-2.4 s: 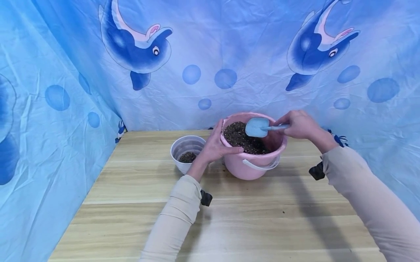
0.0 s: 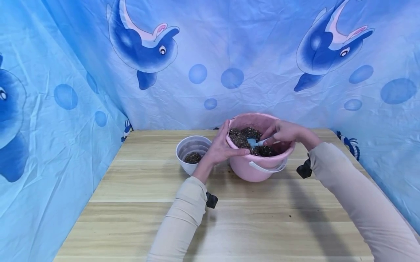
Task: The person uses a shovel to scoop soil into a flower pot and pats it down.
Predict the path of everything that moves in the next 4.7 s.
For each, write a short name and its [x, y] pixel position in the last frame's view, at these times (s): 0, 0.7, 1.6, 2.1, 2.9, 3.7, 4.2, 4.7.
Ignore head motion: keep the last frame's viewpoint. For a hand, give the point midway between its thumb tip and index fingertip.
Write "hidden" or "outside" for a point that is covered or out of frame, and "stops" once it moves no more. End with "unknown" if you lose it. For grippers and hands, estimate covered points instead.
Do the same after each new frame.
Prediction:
small light blue shovel: [256, 143] [256, 142] [260, 138] [262, 135] [267, 130] [265, 129] [261, 128] [249, 126]
right hand: [260, 144] [259, 140] [265, 139] [269, 136] [275, 131] [274, 130] [269, 129] [258, 127]

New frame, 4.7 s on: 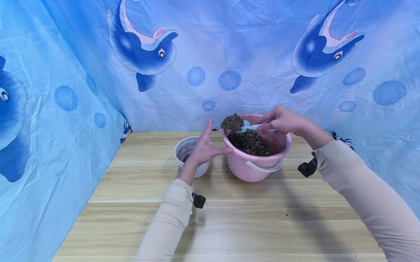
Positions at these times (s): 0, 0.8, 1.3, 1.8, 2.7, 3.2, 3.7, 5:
small light blue shovel: [246, 127] [224, 130] [215, 134] [213, 137] [211, 140] [210, 139] [209, 140] [206, 144]
right hand: [255, 128] [228, 131] [221, 134] [218, 138] [215, 139] stops

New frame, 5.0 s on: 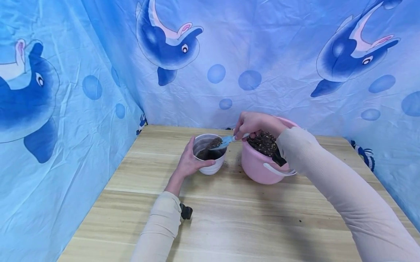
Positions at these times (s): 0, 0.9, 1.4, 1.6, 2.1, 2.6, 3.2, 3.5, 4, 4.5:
small light blue shovel: [225, 142] [226, 141] [226, 136] [226, 135] [228, 131] [228, 131] [240, 128] [252, 127] [269, 127] [285, 131]
right hand: [231, 138] [231, 138] [232, 136] [233, 136] [235, 134] [236, 134] [248, 133] [260, 132] [279, 131] [297, 135]

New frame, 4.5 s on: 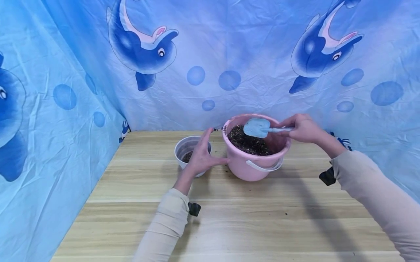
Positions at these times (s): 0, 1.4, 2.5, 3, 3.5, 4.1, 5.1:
small light blue shovel: [264, 129] [273, 149] [267, 151] [261, 150] [254, 147] [252, 145] [250, 145]
left hand: [218, 143] [233, 139] [235, 137] stops
right hand: [275, 131] [282, 146] [273, 149] [265, 149] [262, 145] [259, 145] [255, 145]

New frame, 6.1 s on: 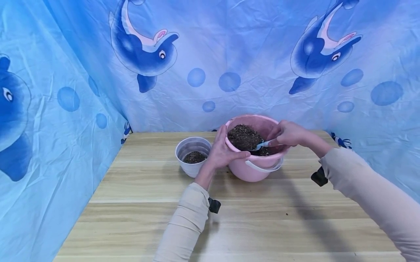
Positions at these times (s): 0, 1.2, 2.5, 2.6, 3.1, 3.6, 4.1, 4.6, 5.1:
small light blue shovel: [260, 146] [260, 138] [258, 134] [258, 134] [256, 134] [249, 134] [243, 134] [234, 136] [225, 137]
left hand: [235, 137] [234, 137] [238, 136] [236, 136] [226, 135] [220, 135] [214, 135] unknown
right hand: [266, 145] [271, 139] [268, 138] [267, 138] [264, 138] [258, 136] [252, 137] [243, 139] [233, 140]

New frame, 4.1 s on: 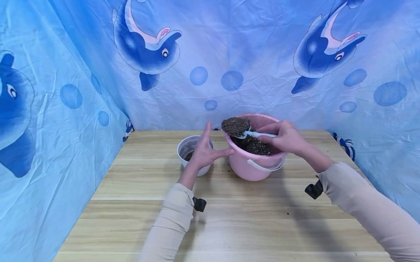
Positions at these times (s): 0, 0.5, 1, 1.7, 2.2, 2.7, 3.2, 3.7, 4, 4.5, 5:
small light blue shovel: [246, 133] [237, 135] [227, 136] [220, 138] [215, 138] [210, 140] [208, 142] [208, 145] [208, 147] [209, 150] [207, 150]
right hand: [254, 137] [246, 138] [235, 139] [227, 140] [221, 140] [215, 140] [212, 142] [209, 145] [209, 146] [210, 150] [210, 151]

